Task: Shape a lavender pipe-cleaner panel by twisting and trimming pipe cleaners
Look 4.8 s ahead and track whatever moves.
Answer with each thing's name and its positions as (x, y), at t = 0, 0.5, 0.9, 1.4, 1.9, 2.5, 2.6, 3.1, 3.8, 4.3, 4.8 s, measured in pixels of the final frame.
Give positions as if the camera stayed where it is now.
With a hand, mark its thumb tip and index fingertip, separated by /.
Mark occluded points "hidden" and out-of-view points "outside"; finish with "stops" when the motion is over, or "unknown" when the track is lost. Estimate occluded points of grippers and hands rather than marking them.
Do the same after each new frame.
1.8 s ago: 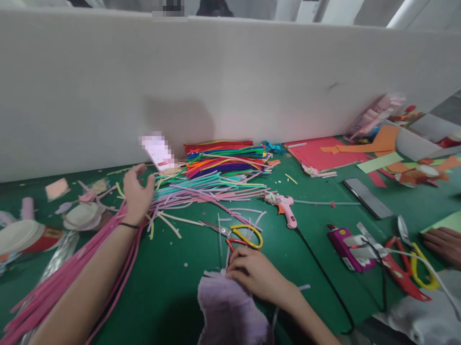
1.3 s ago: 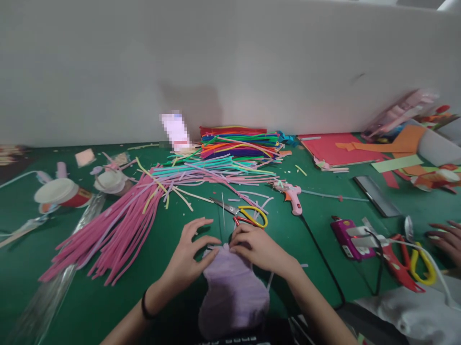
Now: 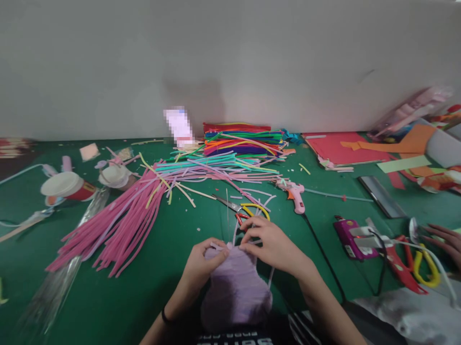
left hand: (229, 251)/(226, 252) (226, 250)/(222, 252) (226, 248)/(221, 250) (224, 250)/(220, 251) (225, 251)/(219, 250) (216, 251)/(215, 255) (217, 252)/(216, 255) (222, 247)/(219, 252) (223, 248)/(218, 250) (222, 248)/(217, 241) (211, 253)/(217, 247)
right hand: (241, 245)/(241, 248) (243, 249)/(241, 244) (242, 245)/(239, 247) (234, 248)/(230, 247) (218, 243)/(222, 244) (211, 256)/(210, 257) (207, 259)/(210, 259) (242, 239)/(239, 233) (233, 240)/(233, 242) (231, 258)/(229, 256) (235, 240)/(234, 244)

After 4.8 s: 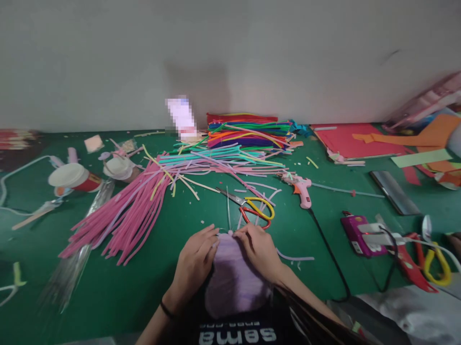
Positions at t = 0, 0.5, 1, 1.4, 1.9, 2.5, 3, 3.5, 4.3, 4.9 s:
left hand: (215, 245)/(221, 239) (218, 248)/(224, 238) (219, 241)/(225, 235) (220, 241)/(227, 235) (224, 247)/(231, 237) (219, 239)/(223, 231) (226, 245)/(229, 235) (219, 240)/(222, 233) (225, 241)/(229, 239) (229, 242)/(232, 232)
right hand: (239, 233)/(238, 237) (236, 240)/(234, 232) (241, 239)/(237, 238) (235, 241)/(232, 240) (233, 244)/(231, 246) (232, 242)/(229, 238) (233, 242)/(229, 237) (234, 239)/(230, 236) (234, 241)/(228, 236) (237, 238)/(230, 236)

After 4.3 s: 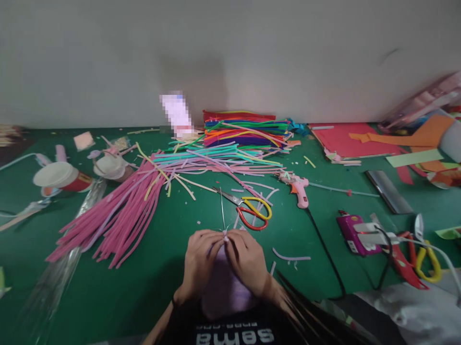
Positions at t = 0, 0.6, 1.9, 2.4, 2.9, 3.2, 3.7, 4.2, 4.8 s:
left hand: (221, 242)/(226, 240) (225, 243)/(228, 233) (212, 234)/(208, 229) (226, 245)/(216, 229) (228, 246)/(219, 237) (228, 246)/(221, 237) (226, 239)/(221, 240) stops
right hand: (231, 243)/(224, 237) (233, 239)/(226, 237) (240, 242)/(246, 221) (234, 250)/(239, 221) (234, 245)/(238, 228) (233, 242)/(237, 227) (238, 237)/(238, 230) (231, 239)/(232, 240) (230, 240)/(234, 241)

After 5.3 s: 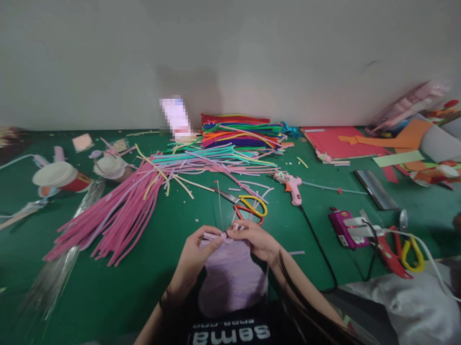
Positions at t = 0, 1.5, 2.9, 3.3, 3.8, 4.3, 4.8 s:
left hand: (222, 238)/(220, 236) (222, 238)/(220, 235) (208, 234)/(211, 241) (208, 238)/(208, 246) (212, 241)/(210, 239) (212, 238)/(211, 238) (218, 238)/(210, 235)
right hand: (226, 234)/(231, 235) (231, 232)/(236, 234) (226, 238)/(224, 234) (224, 240)/(226, 240) (226, 235)/(226, 235) (234, 233)/(232, 226) (235, 226)/(240, 204)

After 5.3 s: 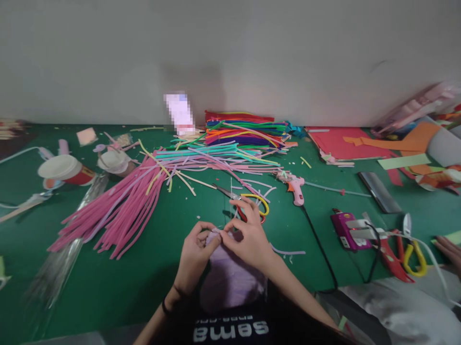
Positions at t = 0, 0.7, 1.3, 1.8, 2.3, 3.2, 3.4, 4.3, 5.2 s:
lavender pipe-cleaner panel: (232, 272) (228, 266) (225, 262) (229, 256) (233, 249) (217, 250) (220, 253) (225, 259) (225, 259)
left hand: (223, 236)/(215, 232) (216, 231)/(206, 223) (208, 225)/(205, 212) (148, 207)/(152, 211) unknown
right hand: (224, 232)/(225, 235) (243, 215)/(253, 201) (226, 231)/(226, 227) (233, 227)/(232, 221) (240, 219)/(241, 214) (221, 218)/(221, 214) (222, 223)/(221, 218) (232, 218)/(229, 217) (232, 220)/(233, 224)

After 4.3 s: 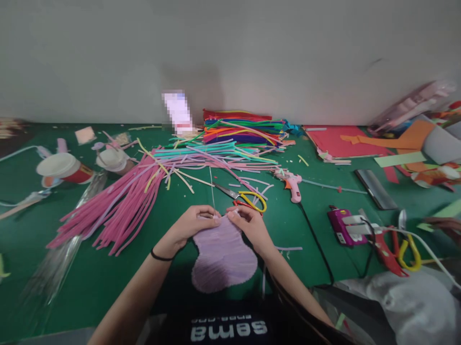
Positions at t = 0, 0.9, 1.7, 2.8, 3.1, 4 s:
lavender pipe-cleaner panel: (223, 255) (222, 255) (221, 260) (214, 262) stops
right hand: (230, 215)/(227, 214) (230, 217)/(231, 221) (227, 220)/(227, 224) (224, 225)/(224, 221) (224, 226)/(226, 222) (222, 222)/(223, 218)

